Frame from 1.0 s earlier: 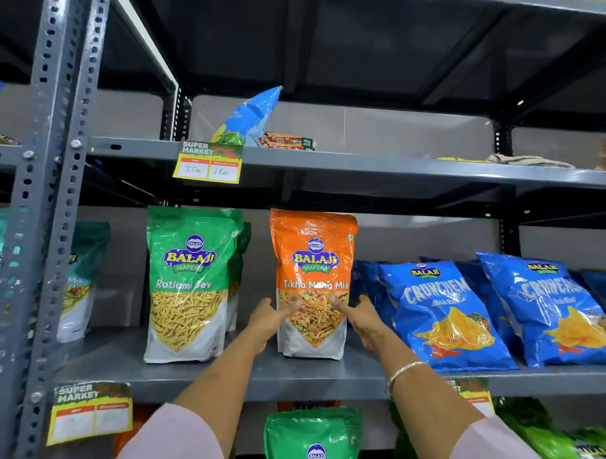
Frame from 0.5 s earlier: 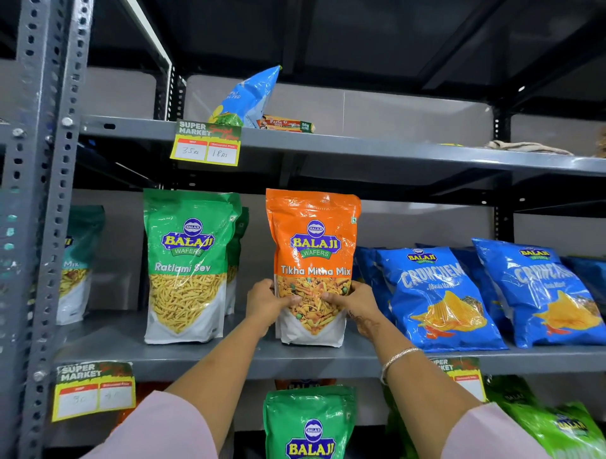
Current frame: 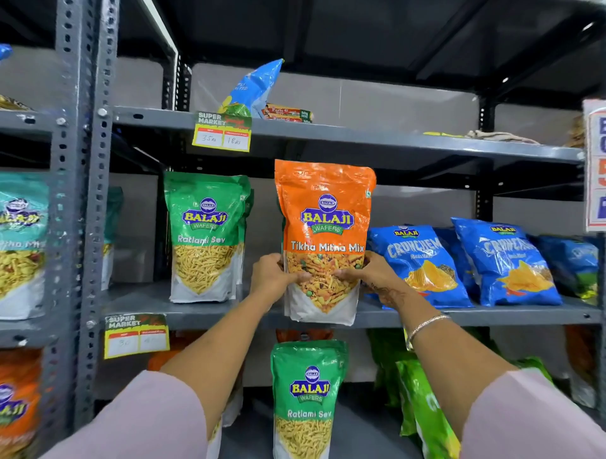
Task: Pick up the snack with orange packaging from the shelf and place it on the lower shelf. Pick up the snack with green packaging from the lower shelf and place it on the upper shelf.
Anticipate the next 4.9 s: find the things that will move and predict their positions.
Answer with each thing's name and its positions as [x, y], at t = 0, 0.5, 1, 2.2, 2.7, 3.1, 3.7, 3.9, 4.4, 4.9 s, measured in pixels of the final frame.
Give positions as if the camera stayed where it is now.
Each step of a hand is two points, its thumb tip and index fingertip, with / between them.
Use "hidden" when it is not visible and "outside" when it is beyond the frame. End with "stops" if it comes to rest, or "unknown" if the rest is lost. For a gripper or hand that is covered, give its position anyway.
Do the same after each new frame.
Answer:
orange Balaji Tikha Mitha Mix pouch: [324, 242] [338, 310] [353, 412] [378, 398] [382, 388] stops
green Balaji Ratlami Sev pouch: [307, 405] [307, 405] [307, 405] [307, 405] [304, 397] [302, 405] [272, 399] [279, 363] [302, 228] [309, 239]
left hand: [313, 276]/[297, 269] [327, 361]/[307, 343] outside/[330, 444] [373, 438]/[361, 444] [293, 444]/[266, 429] [295, 452]/[278, 437] [266, 453]/[252, 428] [272, 414]/[259, 402] [290, 267]/[264, 263] [301, 267]/[290, 263]
right hand: [334, 274]/[341, 260] [350, 361]/[350, 332] outside/[372, 434] [393, 439]/[405, 454] [312, 439]/[336, 426] [307, 456]/[316, 430] [283, 453]/[287, 420] [295, 410]/[295, 385] [309, 267]/[312, 256] [314, 268]/[318, 260]

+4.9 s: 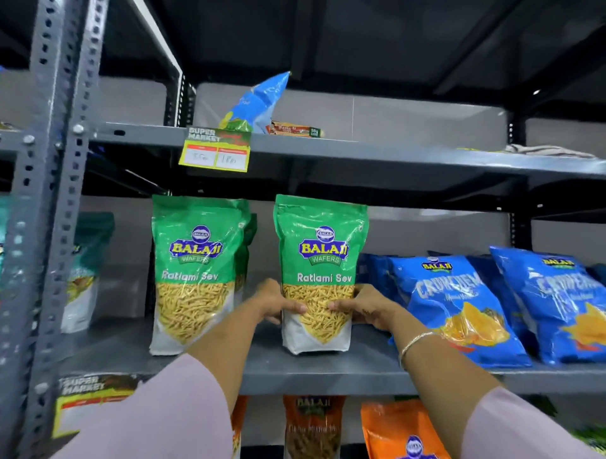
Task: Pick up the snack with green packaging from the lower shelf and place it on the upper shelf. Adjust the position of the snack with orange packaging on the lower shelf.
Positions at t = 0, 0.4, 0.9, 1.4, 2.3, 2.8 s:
orange Balaji Tikha Mitha Mix pouch: [407, 437] [407, 437] [407, 437] outside outside outside
left hand: [310, 311]/[296, 303] [310, 309]/[293, 304] [306, 313]/[283, 297] outside outside outside
right hand: [326, 311]/[330, 300] [326, 308]/[329, 300] [351, 281]/[351, 289] outside outside outside

